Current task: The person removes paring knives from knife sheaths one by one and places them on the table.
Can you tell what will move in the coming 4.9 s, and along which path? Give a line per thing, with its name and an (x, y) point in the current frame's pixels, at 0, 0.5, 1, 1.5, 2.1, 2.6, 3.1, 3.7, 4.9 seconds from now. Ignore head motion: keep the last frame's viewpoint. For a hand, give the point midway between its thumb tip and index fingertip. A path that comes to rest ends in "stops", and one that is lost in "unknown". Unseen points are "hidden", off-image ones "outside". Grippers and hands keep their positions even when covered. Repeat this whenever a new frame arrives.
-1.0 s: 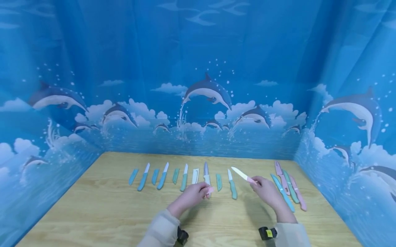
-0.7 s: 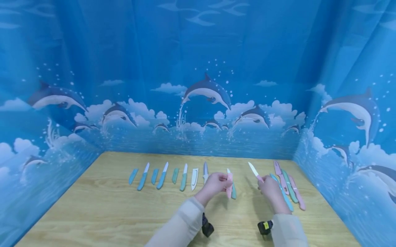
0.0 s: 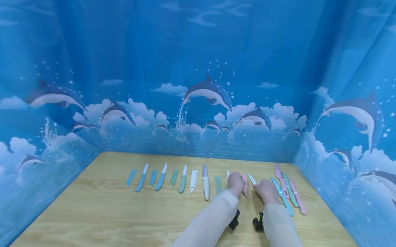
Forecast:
blue paring knife: (282, 196) (282, 196) (282, 196) (282, 196) (282, 196) (280, 191) (279, 186) (241, 190) (211, 212)
blue sheath: (276, 185) (276, 185) (276, 185) (276, 185) (276, 185) (274, 182) (272, 178) (230, 184) (202, 210)
right hand: (258, 190) (258, 193) (257, 194) (264, 184) (277, 195) unknown

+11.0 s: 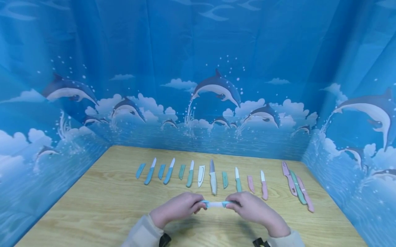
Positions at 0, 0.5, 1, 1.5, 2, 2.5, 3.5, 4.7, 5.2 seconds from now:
blue paring knife: (224, 204) (235, 191) (196, 193) (171, 200) (168, 201) stops
blue sheath: (204, 202) (183, 189) (158, 199) stops
left hand: (205, 209) (185, 195) (162, 193) (155, 197) stops
right hand: (224, 206) (232, 194) (193, 195) (168, 200) (165, 203) (166, 203) (253, 169) (286, 174) (288, 184)

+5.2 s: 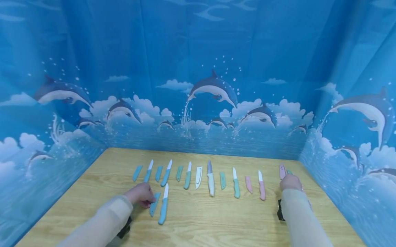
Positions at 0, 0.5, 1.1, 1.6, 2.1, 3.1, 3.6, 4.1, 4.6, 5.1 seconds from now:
pink knife with steel blade: (284, 178) (287, 177) (273, 163) (242, 174) (218, 201) (215, 206) stops
pink slotted sheath: (283, 170) (285, 170) (265, 153) (229, 165) (204, 197) (206, 205) stops
left hand: (153, 201) (153, 201) (149, 198) (167, 173) (202, 189) (205, 211) stops
right hand: (286, 183) (285, 173) (273, 162) (239, 176) (214, 200) (212, 206) stops

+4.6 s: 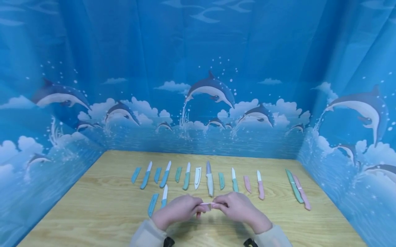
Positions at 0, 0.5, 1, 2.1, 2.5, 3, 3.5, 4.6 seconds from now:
right hand: (210, 207) (211, 207) (212, 207) (214, 207) (214, 207) (214, 207) (216, 208) (219, 206)

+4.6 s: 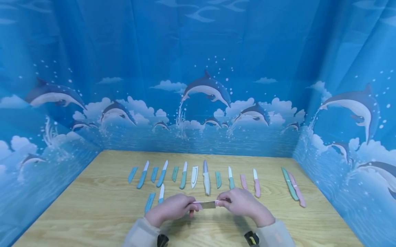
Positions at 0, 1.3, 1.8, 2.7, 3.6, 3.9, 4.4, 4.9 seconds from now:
pink knife with steel blade: (218, 203) (219, 202) (220, 202) (221, 202) (223, 202) (224, 201) (225, 201) (228, 198)
pink slotted sheath: (196, 204) (195, 203) (195, 203) (194, 203) (194, 203) (192, 202) (192, 202) (189, 199)
left hand: (197, 211) (196, 210) (195, 210) (194, 210) (194, 209) (194, 208) (194, 206) (191, 203)
right hand: (215, 205) (217, 205) (219, 205) (220, 205) (221, 204) (222, 204) (223, 203) (226, 199)

